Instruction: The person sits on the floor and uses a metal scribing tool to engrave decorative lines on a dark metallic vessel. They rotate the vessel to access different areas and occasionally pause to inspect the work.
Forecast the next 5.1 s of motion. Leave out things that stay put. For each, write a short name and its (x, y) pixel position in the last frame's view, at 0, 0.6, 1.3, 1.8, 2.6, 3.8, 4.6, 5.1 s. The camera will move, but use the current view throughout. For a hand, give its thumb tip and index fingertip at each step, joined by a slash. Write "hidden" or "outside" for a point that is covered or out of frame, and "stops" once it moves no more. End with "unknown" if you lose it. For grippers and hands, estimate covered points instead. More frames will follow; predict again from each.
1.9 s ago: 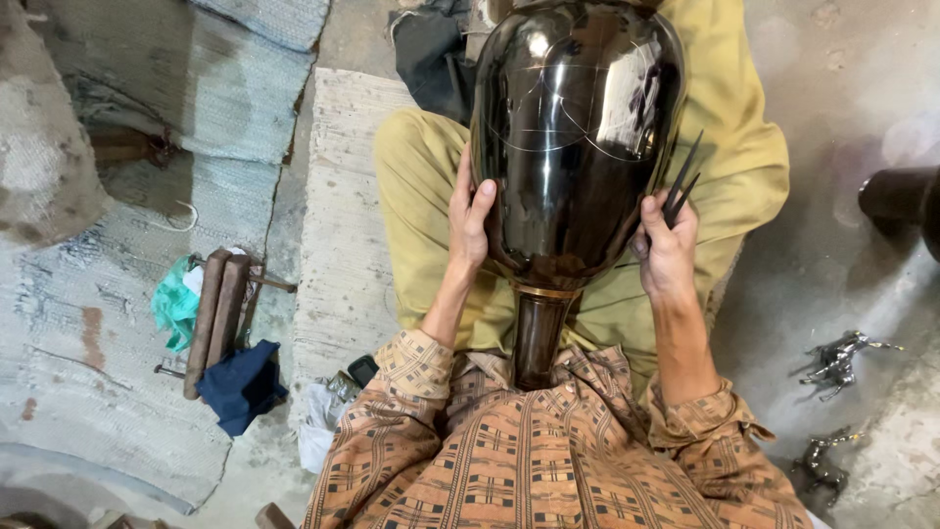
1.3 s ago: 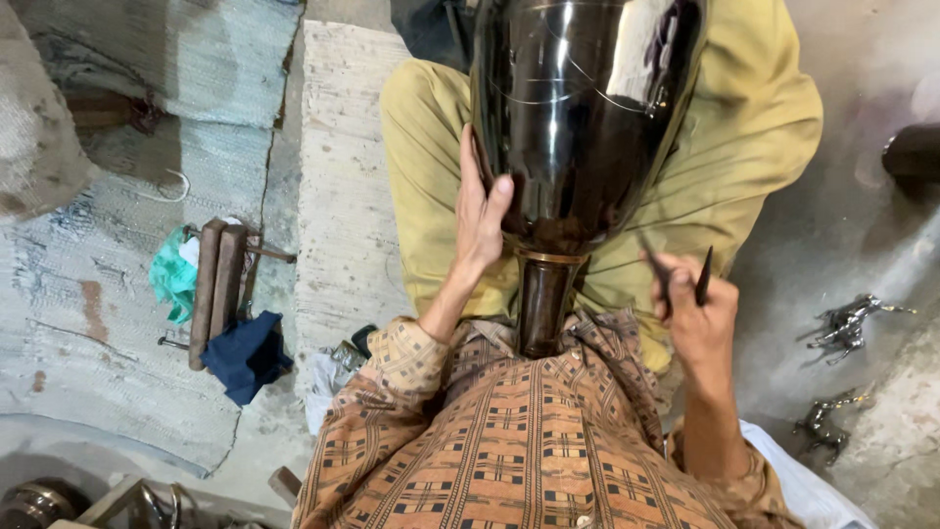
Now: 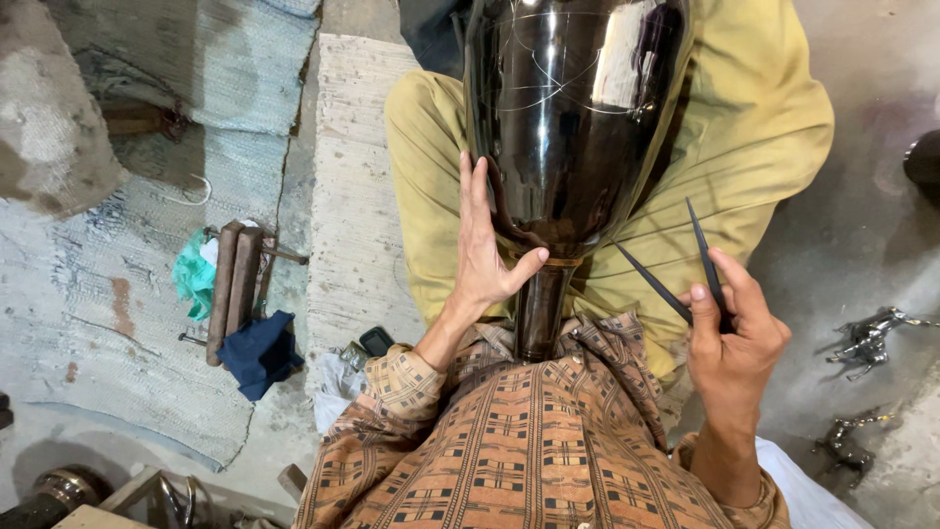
metal scribing divider compass: (689, 279) (640, 282) (619, 269) (617, 271) (605, 273) stops
left hand: (548, 250)/(476, 160) (560, 254)/(489, 158) (559, 263)/(499, 166) (562, 265)/(496, 166) (568, 232)/(516, 132) (533, 463)/(636, 427) (567, 505)/(668, 510) (579, 424)/(658, 404)
right hand: (695, 282)/(717, 248) (653, 284)/(653, 250) (641, 292)/(628, 250) (637, 293)/(626, 250) (636, 288)/(626, 252) (632, 278)/(623, 238) (634, 285)/(625, 249) (631, 292)/(624, 250)

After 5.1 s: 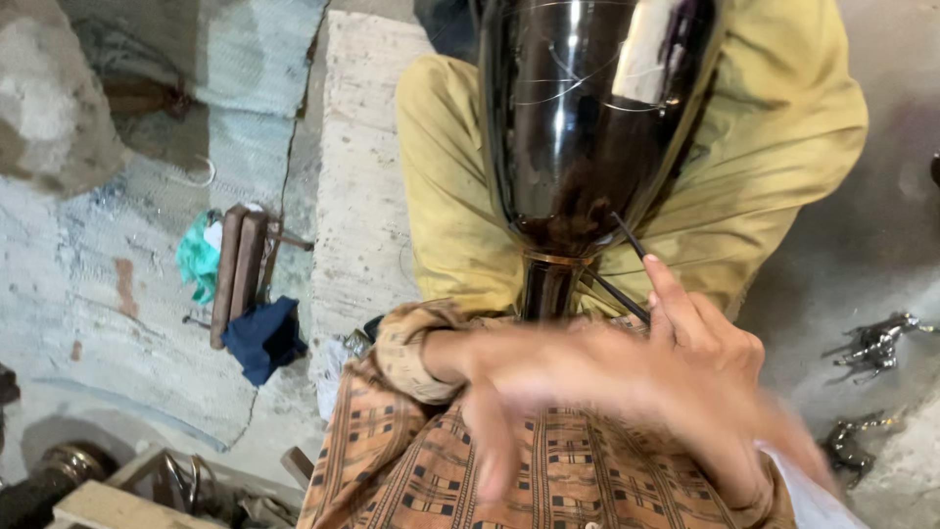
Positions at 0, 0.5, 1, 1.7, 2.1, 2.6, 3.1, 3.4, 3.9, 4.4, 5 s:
metal scribing divider compass: (632, 276) (758, 268) (704, 268) (702, 262) (707, 274) stops
left hand: (608, 446)/(695, 432) (582, 147)/(545, 54) (602, 174)/(548, 62) (601, 178)/(545, 71) (601, 180)/(543, 75) (603, 182)/(544, 70) (602, 180)/(543, 72) (583, 171)/(517, 72) (569, 161)/(492, 67) (555, 162)/(484, 72) (552, 164)/(482, 74)
right hand: (657, 300)/(653, 256) (777, 269)/(794, 250) (716, 273)/(735, 251) (694, 262)/(731, 242) (600, 255)/(639, 205) (566, 266)/(612, 187) (567, 267)/(610, 188) (600, 248)/(685, 168) (552, 275)/(612, 182) (556, 274)/(579, 190) (558, 273)/(577, 190)

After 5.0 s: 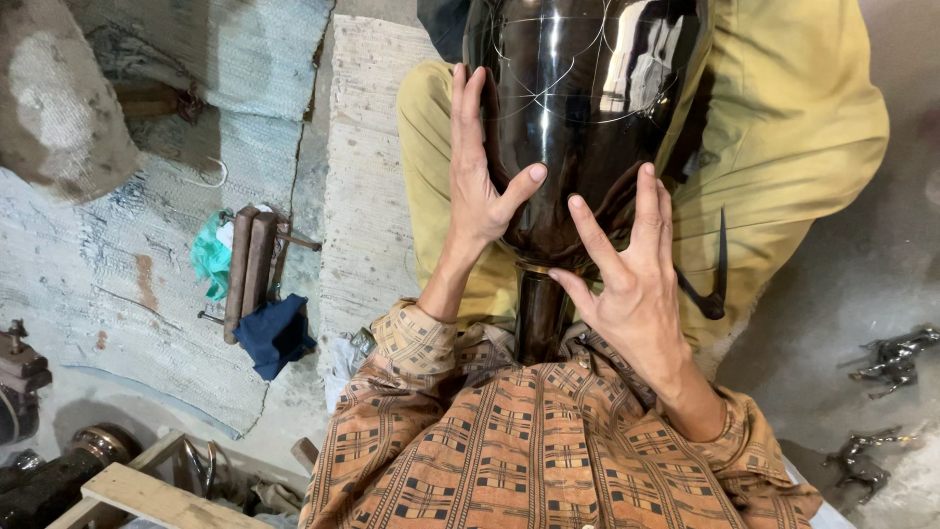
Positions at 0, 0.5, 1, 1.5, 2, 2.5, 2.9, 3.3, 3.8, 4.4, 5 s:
small brown stick-shaped tool: hidden hidden hidden hidden hidden hidden hidden hidden hidden (823, 283) (771, 296)
left hand: (545, 170)/(474, 80) (547, 169)/(476, 79) (551, 171)/(479, 79) (549, 170)/(479, 79) (548, 171)/(478, 79) (547, 171)/(477, 82) (545, 172)/(475, 83) (548, 177)/(481, 84) (564, 168)/(489, 77) (550, 178)/(479, 96) (592, 259)/(582, 216)
right hand: (553, 278)/(569, 196) (555, 277)/(571, 197) (557, 278)/(573, 199) (557, 276)/(573, 199) (555, 278)/(570, 201) (557, 278)/(575, 200) (689, 236)/(760, 178) (815, 274)/(845, 262) (749, 294)/(758, 290) (811, 280)/(826, 279) (746, 281)/(760, 288)

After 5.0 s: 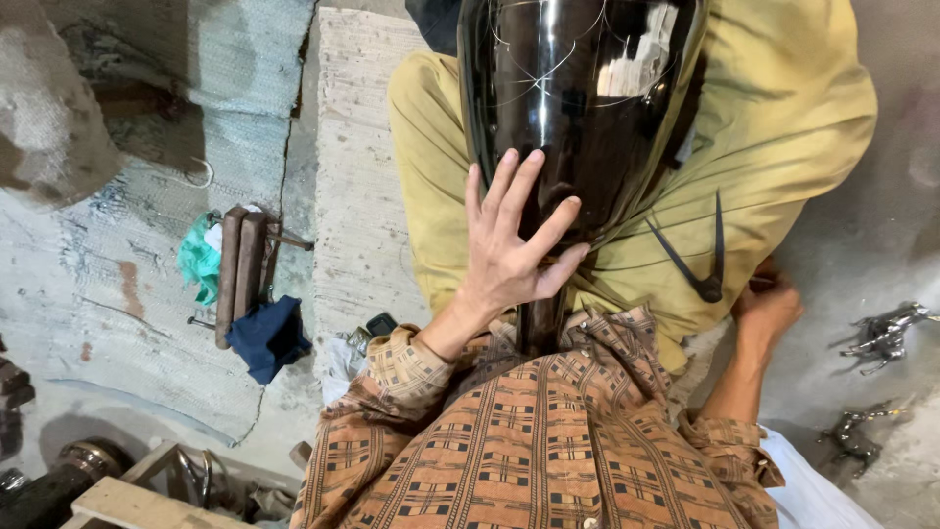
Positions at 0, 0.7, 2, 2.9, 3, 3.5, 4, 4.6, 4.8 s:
metal scribing divider compass: (698, 260) (698, 260) (619, 269) (602, 263) (602, 263) (604, 264) (624, 302) (614, 344) (616, 350)
left hand: (585, 246)/(574, 203) (587, 250)/(579, 194) (569, 265)/(534, 186) (565, 260)/(544, 189) (566, 258)/(550, 192) (565, 260)/(551, 197) (600, 312)/(600, 303) (593, 366)/(605, 356) (598, 364)/(617, 346)
right hand: (738, 266)/(753, 272) (733, 267)/(751, 271) (645, 284)/(638, 250) (626, 291)/(613, 246) (624, 289)/(612, 244) (622, 288)/(612, 244) (603, 351)/(626, 287) (614, 364)/(615, 345) (609, 371)/(614, 351)

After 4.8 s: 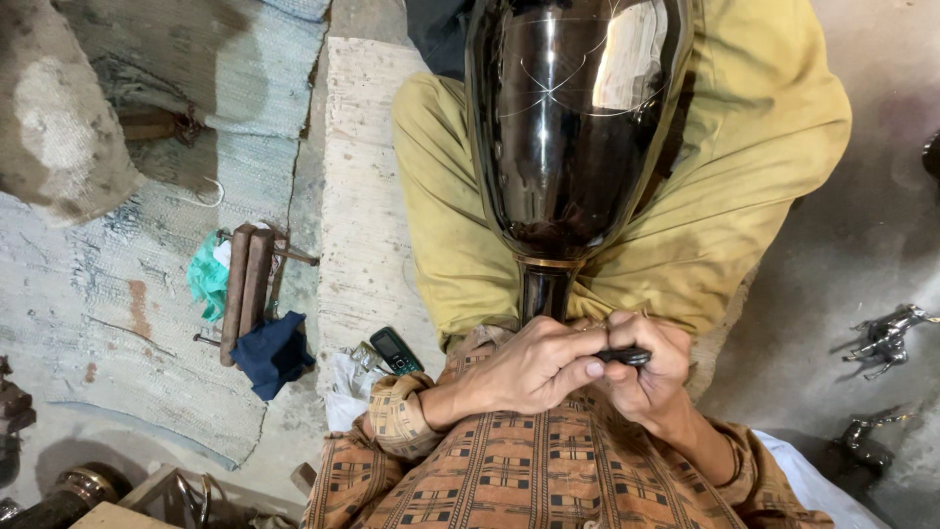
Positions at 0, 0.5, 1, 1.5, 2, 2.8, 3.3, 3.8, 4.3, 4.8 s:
metal scribing divider compass: (620, 354) (620, 354) (616, 343) (612, 289) (602, 292) stops
left hand: (603, 367)/(621, 350) (605, 367)/(619, 356) (597, 355)/(597, 349) (580, 301)/(544, 224) (561, 271)/(548, 211) (560, 274)/(547, 213) (560, 276)/(547, 214) (560, 275)/(547, 215) (561, 277)/(546, 215) (541, 237)/(531, 166)
right hand: (614, 373)/(618, 355) (606, 362)/(616, 359) (587, 347)/(612, 330) (621, 327)/(623, 317) (612, 318)/(610, 305) (604, 311)/(605, 298) stops

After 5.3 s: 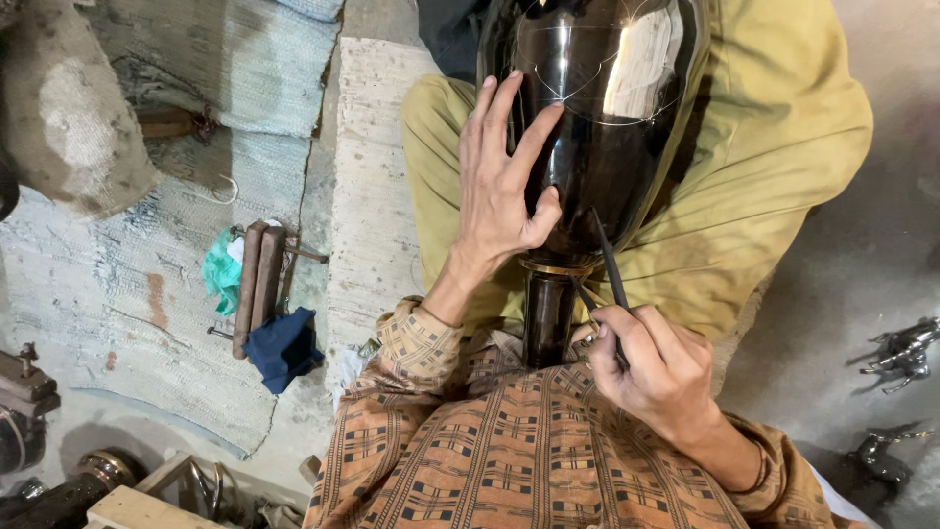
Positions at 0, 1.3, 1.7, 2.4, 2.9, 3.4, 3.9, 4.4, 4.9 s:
left hand: (556, 184)/(556, 107) (561, 240)/(577, 180) (559, 246)/(579, 189) (559, 211)/(554, 142) (563, 211)/(570, 149) (561, 222)/(558, 157) (559, 223)/(557, 162) (559, 221)/(554, 162) (560, 220)/(543, 157)

